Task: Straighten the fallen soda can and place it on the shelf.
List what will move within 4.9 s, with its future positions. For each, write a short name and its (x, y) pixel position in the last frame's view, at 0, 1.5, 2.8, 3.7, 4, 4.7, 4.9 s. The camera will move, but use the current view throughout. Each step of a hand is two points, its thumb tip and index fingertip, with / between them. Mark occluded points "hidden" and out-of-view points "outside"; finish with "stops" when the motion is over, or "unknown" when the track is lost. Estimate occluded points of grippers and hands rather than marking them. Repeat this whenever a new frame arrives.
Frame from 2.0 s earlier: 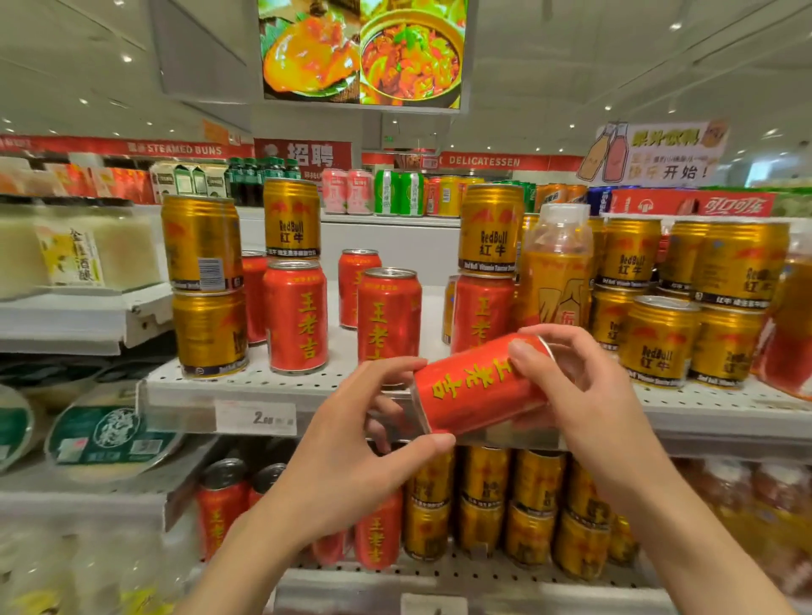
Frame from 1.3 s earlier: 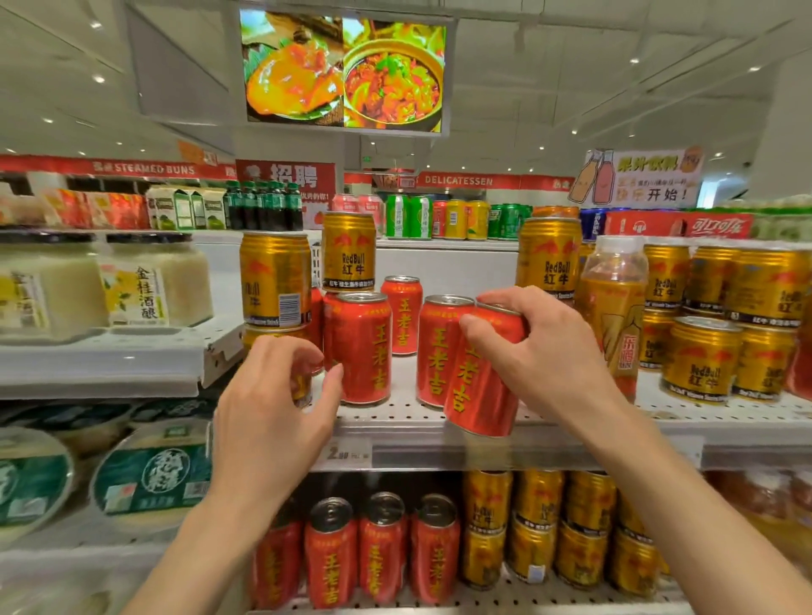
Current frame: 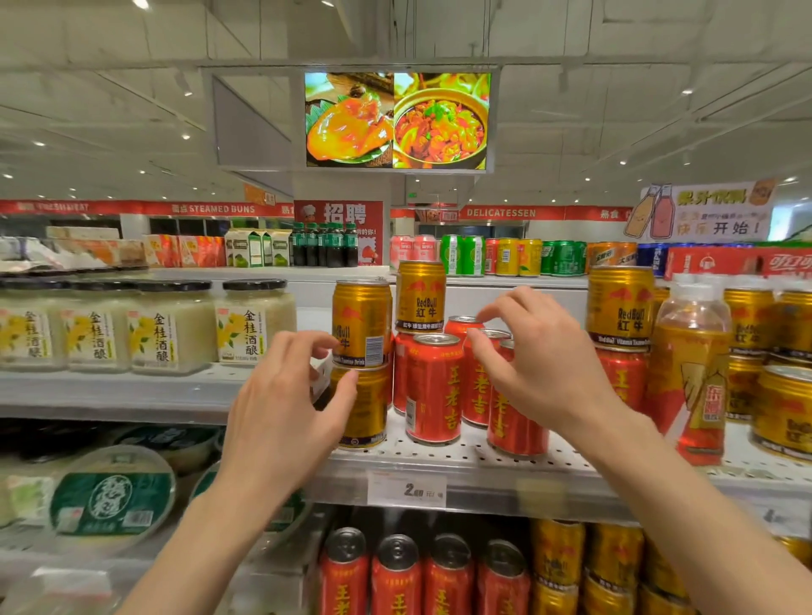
gold Red Bull can: (362, 323) (667, 418) (760, 419) (748, 408) stops
left hand: (358, 373)/(337, 344) (700, 489)/(652, 409) (728, 451)/(681, 408) (716, 499)/(707, 467) (643, 556)/(641, 531) (378, 453)/(374, 437) (359, 436)/(346, 401)
right hand: (471, 331)/(479, 325) (718, 401)/(727, 384) (781, 441)/(770, 383) outside (790, 567)/(782, 553) (491, 451)/(488, 442) (410, 389)/(406, 377)

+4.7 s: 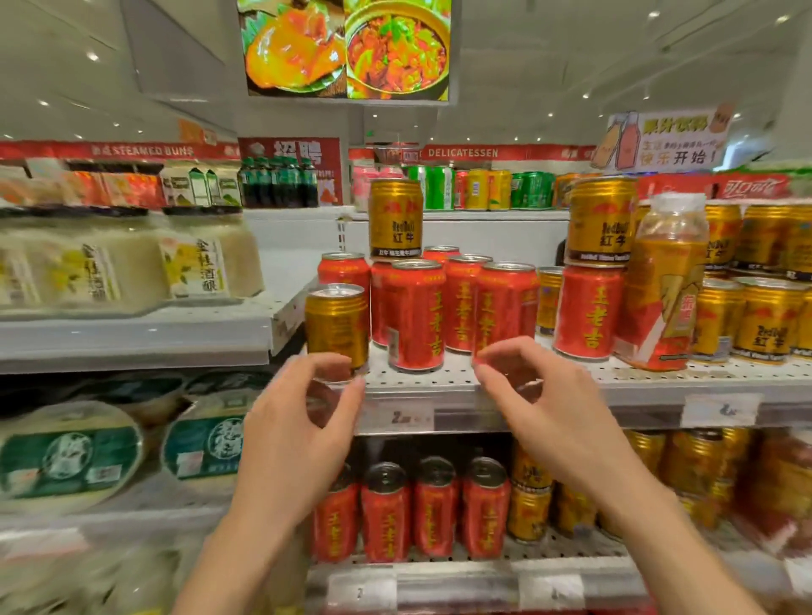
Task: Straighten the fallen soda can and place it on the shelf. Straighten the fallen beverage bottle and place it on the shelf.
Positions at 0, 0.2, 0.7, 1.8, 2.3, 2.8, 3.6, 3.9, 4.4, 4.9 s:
gold Red Bull can: (337, 328) (337, 328) (336, 330) (600, 389) (790, 353) outside (770, 242) (779, 244) stops
left hand: (361, 381)/(356, 365) (339, 366)/(322, 331) (336, 376)/(312, 326) (637, 456)/(580, 384) outside/(786, 344) outside/(799, 274) (782, 325)/(744, 279) (782, 328)/(745, 278) (743, 356)/(728, 321) (678, 342)/(642, 302)
right hand: (478, 369)/(474, 362) (391, 313)/(386, 302) (314, 320)/(338, 293) (668, 373)/(684, 388) outside outside (793, 232)/(800, 192) outside outside (712, 247)/(707, 240)

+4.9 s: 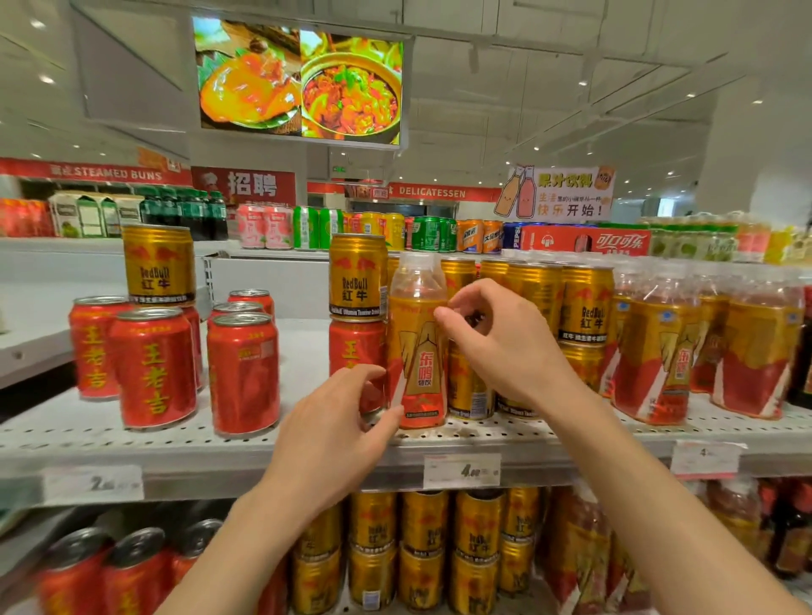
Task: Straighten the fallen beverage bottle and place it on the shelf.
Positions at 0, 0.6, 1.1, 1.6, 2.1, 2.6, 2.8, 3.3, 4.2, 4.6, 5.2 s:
yellow and red energy drink bottle: (417, 340) (426, 340) (450, 388) (601, 483) (806, 446) (788, 350) (748, 346) (726, 344) stops
left hand: (406, 402)/(389, 358) (418, 402)/(394, 355) (405, 442)/(387, 375) (573, 517)/(542, 444) outside/(761, 419) (758, 392)/(712, 364) (700, 391)/(654, 331) (704, 391)/(652, 326) (609, 501)/(601, 471) (439, 546)/(433, 514) (364, 498)/(366, 470)
right hand: (437, 307)/(447, 298) (417, 269)/(451, 248) (520, 320)/(524, 325) (693, 447)/(655, 446) outside outside (778, 285)/(779, 252) (735, 331)/(764, 274) (712, 511)/(705, 499) (569, 561)/(562, 549) (483, 482)/(479, 471)

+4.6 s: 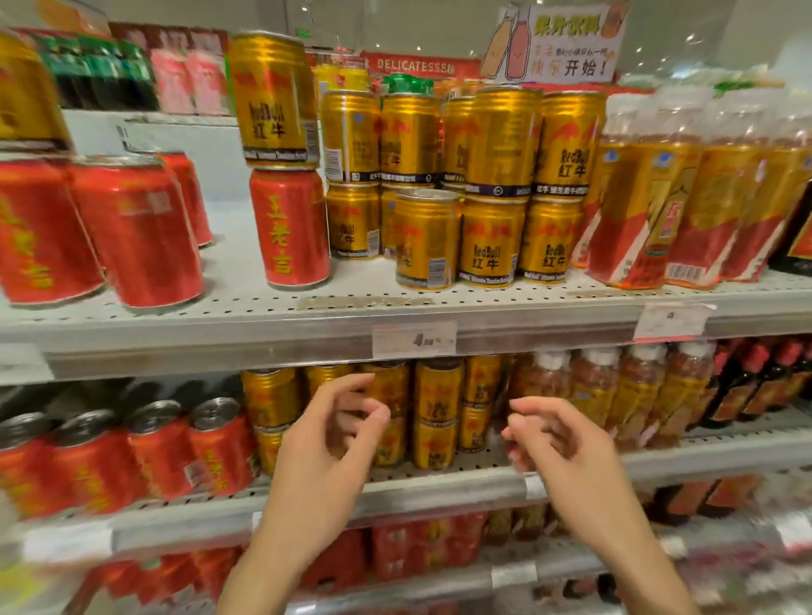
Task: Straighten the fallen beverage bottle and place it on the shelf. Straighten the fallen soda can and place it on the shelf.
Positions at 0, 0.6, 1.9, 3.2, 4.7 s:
gold Red Bull can: (274, 100) (274, 100) (308, 92) (369, 246) (401, 241)
red herbal tea can: (291, 227) (291, 227) (291, 227) (291, 227) (192, 235)
left hand: (382, 412)/(377, 383) (294, 368)/(294, 340) (263, 123)/(247, 22) (275, 243)/(271, 190) (70, 229)/(18, 140)
right hand: (515, 420)/(510, 410) (428, 348)/(424, 338) (275, 30)/(312, 9) (340, 192)/(359, 177) (110, 184)/(161, 156)

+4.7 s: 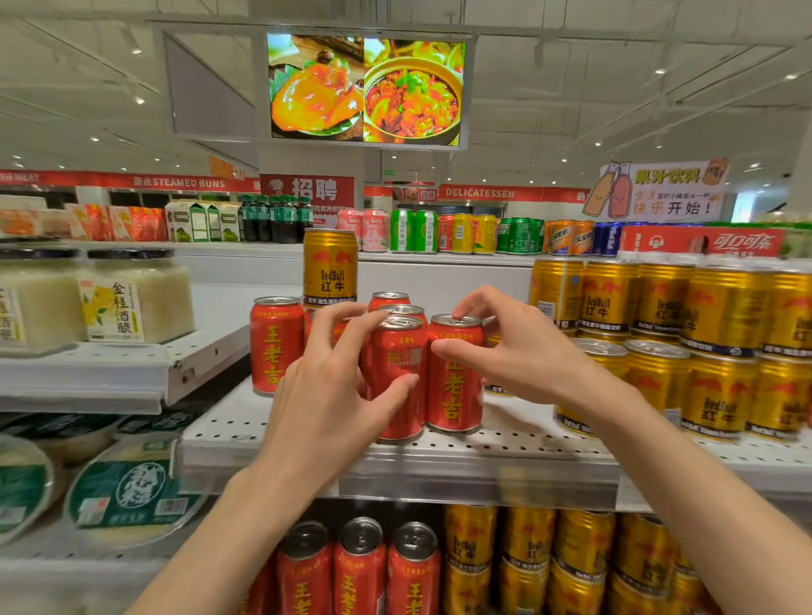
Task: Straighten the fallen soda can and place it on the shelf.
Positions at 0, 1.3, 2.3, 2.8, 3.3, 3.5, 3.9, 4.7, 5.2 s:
gold Red Bull can: (330, 266) (330, 266) (330, 266) (330, 250) (422, 266) (521, 327) (642, 401) (536, 388) (531, 375)
left hand: (418, 378)/(387, 311) (346, 414)/(327, 373) (300, 283)/(292, 254) (321, 264)/(312, 235) (401, 293)/(393, 243) (511, 366)/(495, 313) (662, 444)/(621, 385) (575, 410)/(514, 335) (561, 413)/(529, 354)
right hand: (433, 341)/(454, 316) (476, 398)/(478, 393) (325, 235)/(341, 221) (324, 227)/(353, 219) (446, 244)/(473, 241) (563, 310)/(578, 304) (688, 383)/(700, 367) (590, 381)/(589, 344) (616, 408)/(614, 365)

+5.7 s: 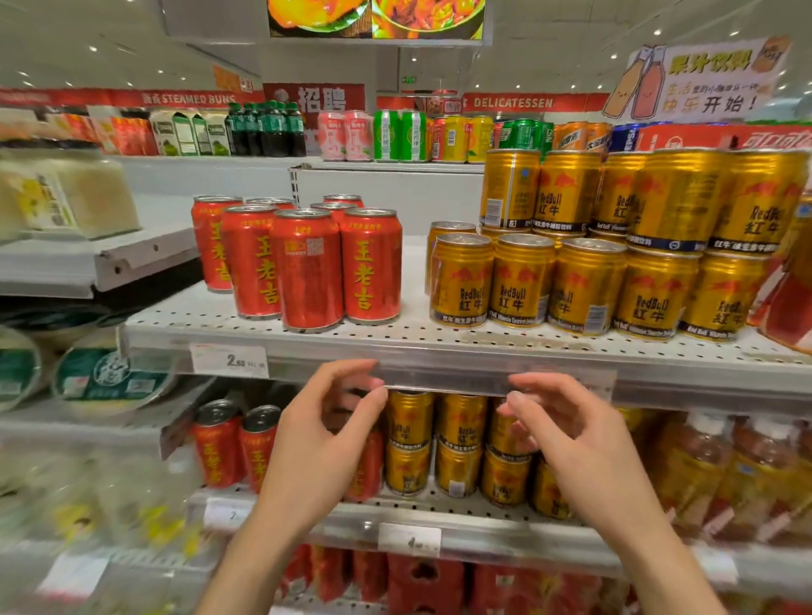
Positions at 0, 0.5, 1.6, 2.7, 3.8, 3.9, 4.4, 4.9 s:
red herbal tea can: (307, 269) (307, 269) (292, 269) (228, 263) (227, 262) (226, 261) (219, 261) (219, 272)
red herbal tea can: (370, 265) (370, 265) (370, 265) (370, 265) (308, 269) (286, 267) (271, 264) (276, 264)
red herbal tea can: (254, 261) (254, 261) (243, 261) (163, 260) (162, 271) stops
left hand: (382, 391)/(382, 368) (235, 364)/(236, 352) (247, 251)/(259, 199) (164, 248)/(187, 195) (223, 243)/(240, 199) (224, 243)/(240, 199) (242, 247)/(256, 194) (276, 249)/(300, 191)
right hand: (515, 401)/(508, 384) (371, 366)/(372, 356) (232, 232)/(289, 209) (205, 235)/(217, 198) (268, 235)/(316, 201) (247, 238)/(298, 202) (348, 188)/(351, 177) (322, 228)/(333, 207)

